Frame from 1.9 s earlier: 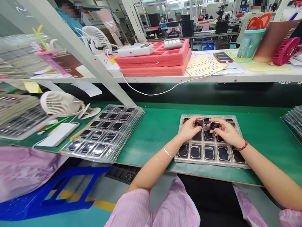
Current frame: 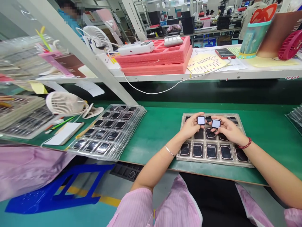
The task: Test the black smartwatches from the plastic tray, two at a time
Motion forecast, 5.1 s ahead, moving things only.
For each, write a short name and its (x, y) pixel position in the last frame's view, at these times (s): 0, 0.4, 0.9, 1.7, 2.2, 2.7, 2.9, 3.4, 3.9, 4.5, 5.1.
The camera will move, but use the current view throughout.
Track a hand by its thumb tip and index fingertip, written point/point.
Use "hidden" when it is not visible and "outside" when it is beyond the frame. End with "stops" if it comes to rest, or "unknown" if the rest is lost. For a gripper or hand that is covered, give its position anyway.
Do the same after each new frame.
black smartwatch: (216, 124) (217, 125) (218, 125) (220, 126) (222, 126) (219, 125) (219, 125) (219, 127) (219, 129) (218, 124) (217, 124)
left hand: (200, 128)/(204, 114) (204, 125)/(206, 115) (204, 125)/(205, 115) (206, 121)/(207, 121) (205, 122)/(207, 119) (206, 126)/(207, 118) (206, 127)/(207, 119) (207, 125)/(206, 121) (207, 124)/(206, 123) (205, 129)/(207, 119) (205, 128)/(206, 117)
right hand: (217, 130)/(212, 119) (216, 127)/(211, 120) (217, 128)/(211, 121) (217, 125)/(214, 124) (216, 128)/(215, 125) (216, 130)/(214, 122) (216, 131)/(214, 122) (216, 130)/(212, 125) (216, 127)/(211, 125) (217, 129)/(211, 119) (218, 129)/(211, 119)

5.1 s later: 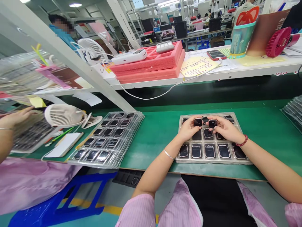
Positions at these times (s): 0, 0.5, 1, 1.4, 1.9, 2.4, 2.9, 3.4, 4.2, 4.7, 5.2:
black smartwatch: (213, 124) (215, 122) (219, 116) (216, 123) stops
left hand: (201, 129)/(202, 118) (203, 127)/(199, 114) (193, 115)/(200, 119) (205, 129)/(204, 119) (203, 129)/(205, 118) (203, 128)/(205, 120) (203, 128)/(204, 121) (202, 129)/(204, 121) (204, 128)/(204, 122) (203, 129)/(205, 121) (200, 133)/(203, 119)
right hand: (214, 129)/(207, 119) (213, 127)/(210, 116) (221, 113)/(214, 118) (212, 129)/(211, 120) (213, 130)/(210, 122) stops

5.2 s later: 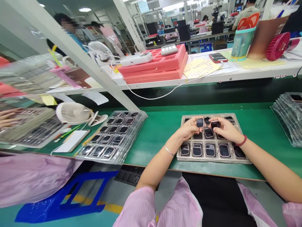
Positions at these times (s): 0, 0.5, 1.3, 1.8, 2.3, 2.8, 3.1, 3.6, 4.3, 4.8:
black smartwatch: (200, 122) (218, 221) (201, 123) (203, 124) (199, 127) (191, 132) (202, 125) (200, 125) (203, 127) (203, 127)
black smartwatch: (215, 125) (213, 124) (233, 146) (215, 124) (226, 126) (248, 129) (215, 123) (214, 125) (213, 129) (213, 130)
left hand: (201, 133)/(204, 119) outside (206, 127)/(205, 120) (205, 126)/(207, 120) unknown
right hand: (214, 130)/(209, 123) (218, 119)/(210, 116) (237, 145)/(215, 133) (215, 125)/(211, 119) unknown

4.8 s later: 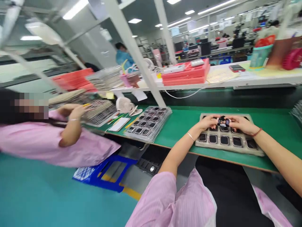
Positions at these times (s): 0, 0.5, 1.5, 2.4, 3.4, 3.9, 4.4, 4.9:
black smartwatch: (218, 122) (219, 123) (218, 122) (204, 126) hidden hidden hidden hidden
black smartwatch: (227, 122) (229, 126) (227, 125) hidden (214, 128) stops
black smartwatch: (224, 128) (224, 128) (224, 128) (224, 128) (222, 118) (222, 121) (220, 121) (219, 121)
black smartwatch: (237, 130) (237, 130) (237, 130) (237, 130) (233, 118) (230, 117) (231, 118) (232, 119)
left hand: (219, 123)/(222, 118) (221, 123)/(220, 119) (218, 121)/(220, 118) (227, 128)/(225, 125) (223, 120)/(226, 113) (223, 119)/(224, 115) (220, 123)/(224, 117) (221, 121)/(223, 117)
right hand: (228, 126)/(224, 120) (228, 127)/(224, 122) (229, 123)/(226, 119) (237, 129)/(239, 127) (231, 119)/(229, 115) (231, 119)/(227, 114) (231, 119)/(227, 115) (230, 119)/(228, 117)

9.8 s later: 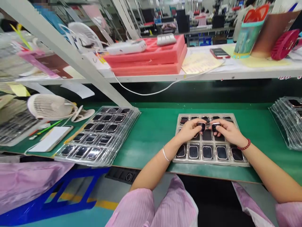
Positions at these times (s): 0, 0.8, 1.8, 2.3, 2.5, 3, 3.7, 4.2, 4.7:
left hand: (203, 130)/(206, 124) (203, 131)/(206, 122) (203, 131)/(206, 124) (199, 133)/(205, 122) (198, 133)/(205, 122) (201, 132)/(205, 123) (202, 133)/(205, 123) (205, 131)/(205, 125) (204, 124)/(205, 126)

